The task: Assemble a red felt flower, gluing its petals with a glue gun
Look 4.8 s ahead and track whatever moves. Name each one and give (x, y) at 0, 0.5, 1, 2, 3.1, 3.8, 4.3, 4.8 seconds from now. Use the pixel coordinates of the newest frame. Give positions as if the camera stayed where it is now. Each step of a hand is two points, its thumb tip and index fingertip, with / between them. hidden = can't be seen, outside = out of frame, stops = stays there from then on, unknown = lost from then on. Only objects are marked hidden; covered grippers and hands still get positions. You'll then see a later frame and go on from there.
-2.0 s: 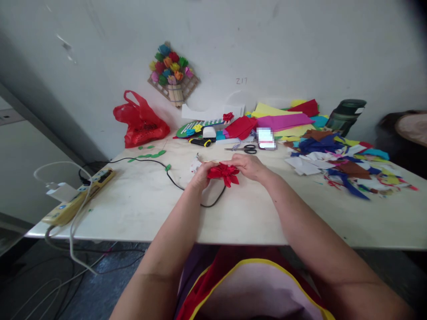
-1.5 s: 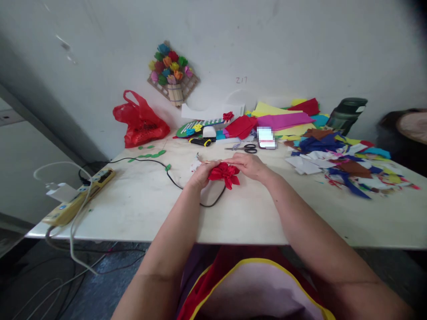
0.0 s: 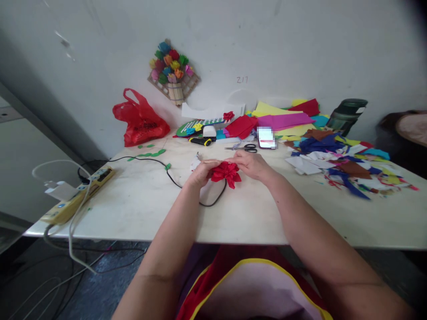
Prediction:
thin wooden stick: (221, 160) (221, 161) (220, 162) (224, 161) (225, 163) (225, 164) (224, 165) (226, 167)
right hand: (237, 163)/(224, 161) (236, 163)/(224, 161) (234, 163)/(222, 162) (233, 167)/(224, 162) (235, 167)/(222, 162) (234, 167)/(222, 166) (232, 167)/(222, 166) (232, 170)/(222, 168)

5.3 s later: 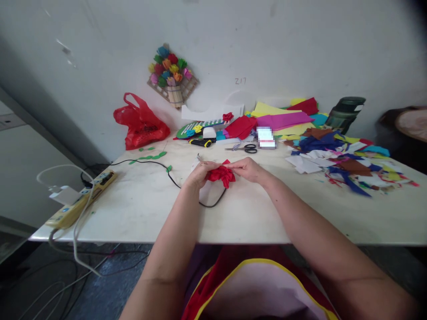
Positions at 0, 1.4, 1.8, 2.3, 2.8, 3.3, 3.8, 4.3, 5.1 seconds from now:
red felt flower: (222, 173) (223, 171) (223, 167) (224, 162) stops
thin wooden stick: (225, 165) (222, 163) (220, 161) (223, 159) stops
left hand: (222, 164)/(220, 167) (220, 164)/(218, 166) (221, 161)/(219, 164) (224, 158)/(222, 162) (225, 157)/(222, 162) (225, 157)/(222, 163) (225, 157)/(222, 162) (225, 157)/(223, 163) (223, 154)/(221, 161)
right hand: (230, 169)/(222, 166) (233, 167)/(222, 165) (233, 163)/(224, 159) (228, 160)/(230, 165) (232, 161)/(231, 162) (231, 161)/(230, 161) (232, 161)/(230, 163) (229, 160)/(229, 164) (228, 161)/(227, 160)

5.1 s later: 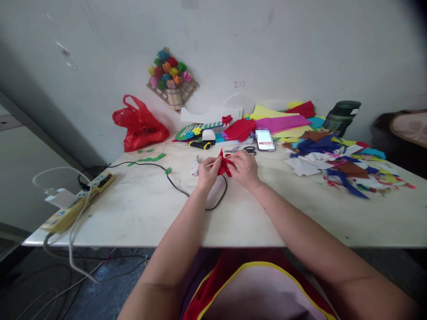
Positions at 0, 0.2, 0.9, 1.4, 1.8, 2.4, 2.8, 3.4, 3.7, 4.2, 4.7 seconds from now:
red felt flower: (223, 164) (224, 165) (225, 167) (226, 168) (227, 171) (228, 173) (228, 175) (225, 172) (224, 170) (224, 169) (221, 167)
left hand: (223, 157)/(221, 163) (223, 158)/(222, 164) (224, 158)/(221, 165) (225, 160)/(222, 166) (228, 162)/(223, 168) (228, 165)/(223, 170) (227, 168)/(224, 172) (223, 165)/(221, 165) (219, 165)/(222, 162) (223, 165)/(224, 165) (219, 162)/(220, 163)
right hand: (228, 163)/(226, 162) (226, 162)/(225, 162) (229, 162)/(226, 164) (228, 163)/(228, 165) (230, 164)/(228, 167) (236, 158)/(235, 161) (235, 168)/(228, 167) (232, 168)/(222, 165) (233, 167)/(222, 164) (233, 167)/(227, 171) (229, 165)/(228, 162)

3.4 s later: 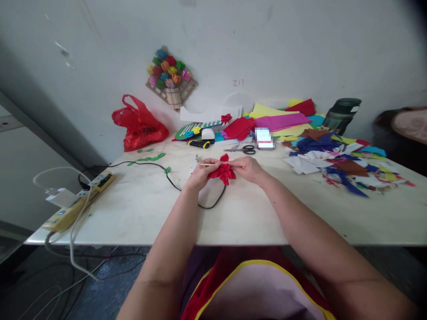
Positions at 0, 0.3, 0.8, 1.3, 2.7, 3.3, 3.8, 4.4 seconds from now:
red felt flower: (223, 171) (222, 169) (222, 168) (219, 166) (193, 153) (191, 154) (198, 155) (201, 156)
white hot glue gun: (195, 166) (195, 166) (195, 166) (195, 166) (198, 169) (238, 147) (231, 157) (225, 158)
thin wooden stick: (219, 164) (218, 162) (218, 161) (217, 159) (252, 169) stops
left hand: (221, 164)/(220, 164) (217, 164)/(220, 161) (221, 164)/(222, 164) (217, 161)/(218, 161) (188, 150)/(189, 149) (186, 151)/(187, 151) (194, 152)/(194, 151) (197, 152)/(198, 151)
right hand: (230, 167)/(221, 164) (231, 166)/(220, 163) (232, 166)/(225, 170) (228, 164)/(226, 161) (202, 172)/(203, 167) (230, 156)/(232, 154) (222, 166)/(221, 164) (218, 168)/(218, 167)

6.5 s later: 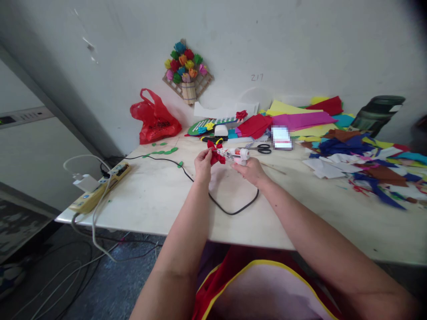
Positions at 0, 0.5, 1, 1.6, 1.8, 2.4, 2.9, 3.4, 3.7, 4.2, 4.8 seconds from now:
red felt flower: (216, 153) (209, 150) (201, 145) (225, 154) (226, 154) (231, 158) stops
white hot glue gun: (240, 156) (252, 150) (229, 159) (221, 169) (226, 171) (226, 171) (226, 171) (226, 171) hidden hidden hidden
left hand: (212, 149)/(213, 149) (205, 147)/(203, 146) (195, 143)/(195, 141) (220, 152)/(220, 149) (221, 152)/(221, 149) (227, 156)/(227, 153) (230, 159)/(230, 154) (234, 159)/(233, 155) stops
right hand: (231, 164)/(232, 164) (240, 158)/(242, 160) (235, 168)/(233, 154) (228, 173)/(218, 168) (233, 173)/(224, 168) (241, 155)/(243, 152) (236, 162)/(238, 158) stops

